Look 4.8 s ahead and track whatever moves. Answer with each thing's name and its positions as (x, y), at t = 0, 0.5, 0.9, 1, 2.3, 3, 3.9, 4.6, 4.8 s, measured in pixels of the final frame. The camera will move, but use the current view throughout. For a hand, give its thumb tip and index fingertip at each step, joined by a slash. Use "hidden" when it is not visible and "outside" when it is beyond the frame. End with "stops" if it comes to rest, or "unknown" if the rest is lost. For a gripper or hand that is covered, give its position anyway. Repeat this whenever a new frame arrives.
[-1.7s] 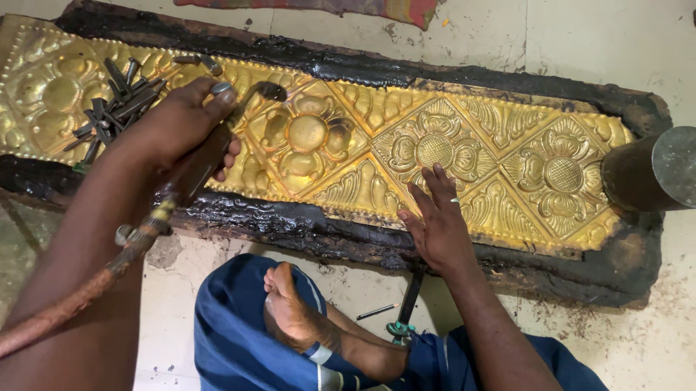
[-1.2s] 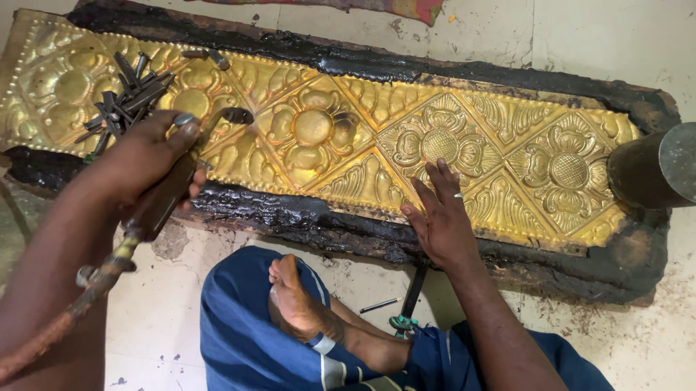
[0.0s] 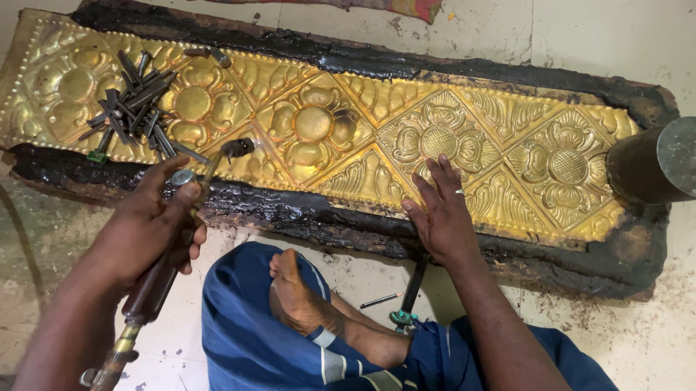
gas torch with brown handle and hose: (160, 274) (184, 305) (204, 325) (210, 315) (270, 239) (193, 286) (285, 257) (229, 317) (177, 327)
left hand: (194, 188)/(189, 165) (223, 219)/(230, 211) (257, 244)/(249, 209) (264, 232)/(253, 197) (326, 162)/(323, 146) (245, 202)/(240, 179) (341, 183)/(331, 154) (292, 233)/(289, 197) (237, 238)/(236, 208)
right hand: (405, 203)/(415, 176) (405, 202)/(415, 176) (405, 202)/(415, 175) (405, 202)/(415, 174) (404, 204)/(414, 177) (441, 177)/(471, 143) (432, 185)/(459, 151) (432, 185)/(454, 155) (431, 187)/(453, 156)

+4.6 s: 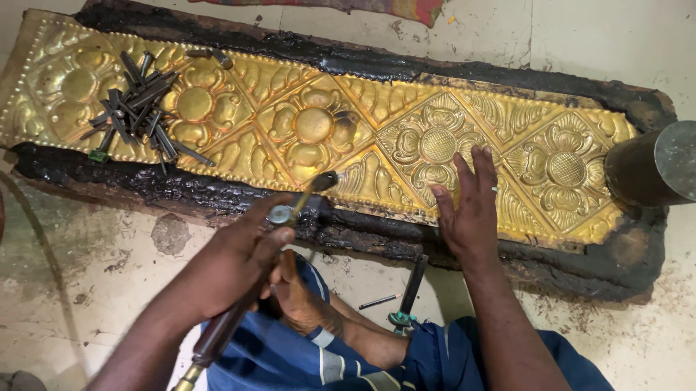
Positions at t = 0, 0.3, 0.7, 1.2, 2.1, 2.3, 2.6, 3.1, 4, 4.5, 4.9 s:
gas torch with brown handle and hose: (231, 317) (179, 327) (235, 293) (205, 319) (204, 321) (215, 319) (228, 330) (252, 300) (277, 332) (227, 333) (178, 296)
left hand: (293, 234)/(290, 197) (238, 238)/(238, 208) (292, 209)/(284, 178) (272, 228)/(264, 194) (268, 229)/(259, 192) (282, 228)/(271, 194) (299, 247)/(295, 208) (323, 214)/(310, 172) (347, 254)/(345, 218) (299, 244)/(291, 208) (241, 206)/(235, 184)
right hand: (433, 186)/(455, 156) (432, 187)/(454, 157) (429, 188)/(451, 158) (423, 189)/(442, 159) (414, 193)/(434, 152) (415, 193)/(436, 153) (416, 191)/(435, 152) (416, 191)/(433, 153) (424, 192)/(444, 153) (432, 189)/(453, 151) (432, 190)/(451, 153)

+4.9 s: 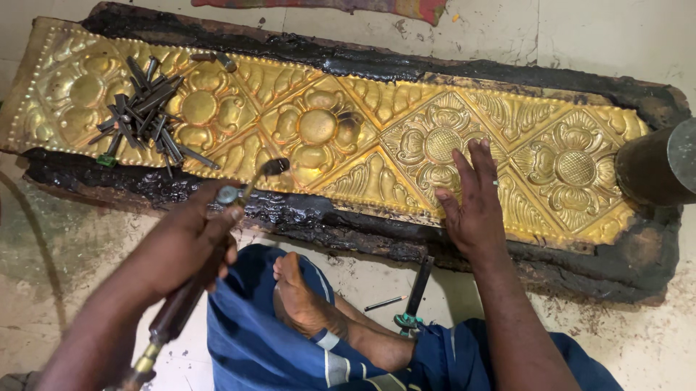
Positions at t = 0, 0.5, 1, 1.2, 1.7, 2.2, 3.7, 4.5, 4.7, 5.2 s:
gas torch with brown handle and hose: (183, 295) (231, 180) (321, 162) (294, 173) (184, 160) (167, 261) (334, 173) (292, 188) (301, 203) (262, 290)
left hand: (243, 207)/(237, 185) (270, 112)/(269, 103) (366, 100)/(360, 81) (341, 110)/(340, 95) (221, 95)/(224, 89) (218, 178)/(217, 165) (386, 113)/(382, 99) (343, 124)/(342, 107) (353, 139)/(354, 123) (322, 221)/(320, 197)
right hand: (434, 189)/(453, 151) (434, 188)/(455, 151) (434, 190)/(453, 151) (434, 190)/(454, 151) (435, 194)/(454, 155) (432, 194)/(453, 155) (452, 185)/(478, 146) (453, 186)/(479, 147) (452, 186)/(477, 146) (442, 218)/(468, 179)

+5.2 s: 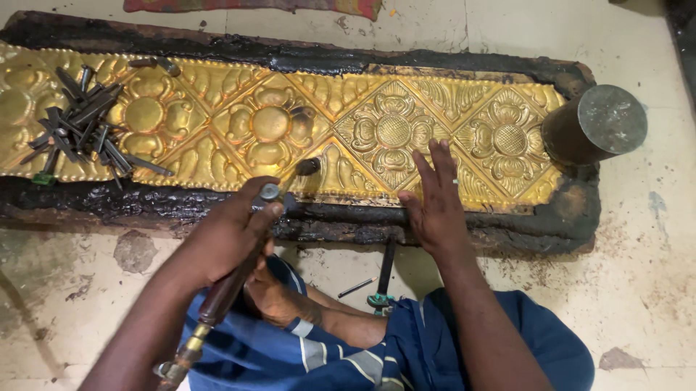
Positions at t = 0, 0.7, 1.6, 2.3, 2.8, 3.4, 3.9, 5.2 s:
gas torch with brown handle and hose: (231, 282) (231, 309) (234, 286) (250, 214) (285, 229) (251, 217) (226, 248) (246, 274)
left hand: (285, 205)/(280, 184) (284, 227)/(278, 202) (282, 201)/(278, 180) (292, 151)/(294, 132) (334, 169)/(336, 159) (280, 156)/(280, 145) (266, 181)/(267, 167) (296, 203)/(299, 181)
right hand: (396, 194)/(415, 154) (384, 214)/(400, 172) (381, 176)/(397, 134) (386, 199)/(401, 162) (385, 203)/(398, 166) (380, 214)/(394, 177) (380, 216)/(395, 180) (376, 218)/(391, 181)

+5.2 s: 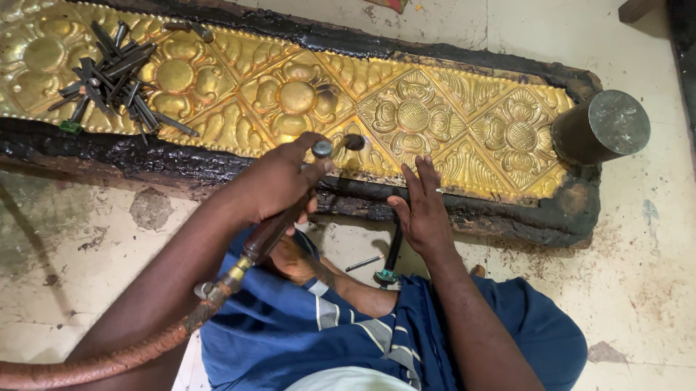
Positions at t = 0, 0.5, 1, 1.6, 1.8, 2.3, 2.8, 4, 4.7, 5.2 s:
gas torch with brown handle and hose: (274, 226) (234, 138) (175, 158) (184, 253) (177, 255) (147, 201) (157, 216) (239, 115) (207, 208) (214, 226)
left hand: (329, 165)/(329, 149) (273, 76)/(267, 66) (211, 93)/(212, 91) (235, 179)/(238, 160) (231, 177)/(229, 164) (180, 124)/(178, 116) (196, 136)/(195, 127) (268, 54)/(267, 48) (241, 134)/(240, 119) (254, 150)/(250, 133)
right hand: (389, 198)/(405, 166) (387, 199)/(405, 165) (386, 197)/(403, 162) (385, 198)/(402, 162) (385, 197)/(401, 162) (383, 199)/(396, 164) (382, 198)/(395, 163) (382, 198)/(396, 164) (386, 216)/(399, 181) (387, 225)/(399, 189)

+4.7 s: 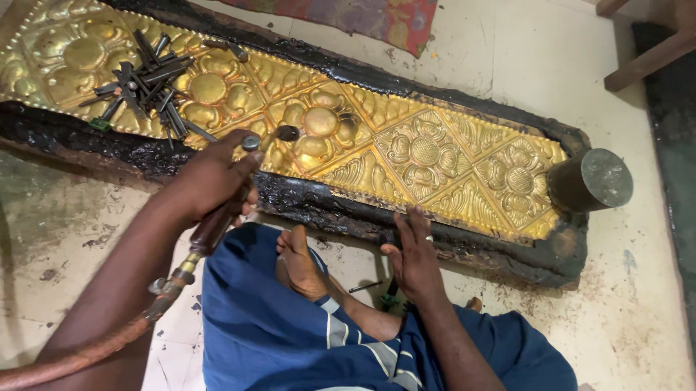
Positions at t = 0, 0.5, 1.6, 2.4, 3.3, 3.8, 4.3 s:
gas torch with brown handle and hose: (217, 220) (222, 239) (308, 242) (316, 245) (307, 219) (304, 212) (268, 260)
left hand: (263, 154)/(260, 139) (273, 170)/(267, 154) (345, 164)/(336, 128) (368, 177)/(349, 126) (353, 151)/(350, 114) (235, 266)/(227, 243) (267, 275)/(266, 242)
right hand: (383, 245)/(397, 213) (383, 253)/(397, 221) (356, 184)/(357, 167) (361, 171)/(376, 176) (308, 215)/(320, 196) (276, 228)/(303, 207) (236, 289)/(264, 242)

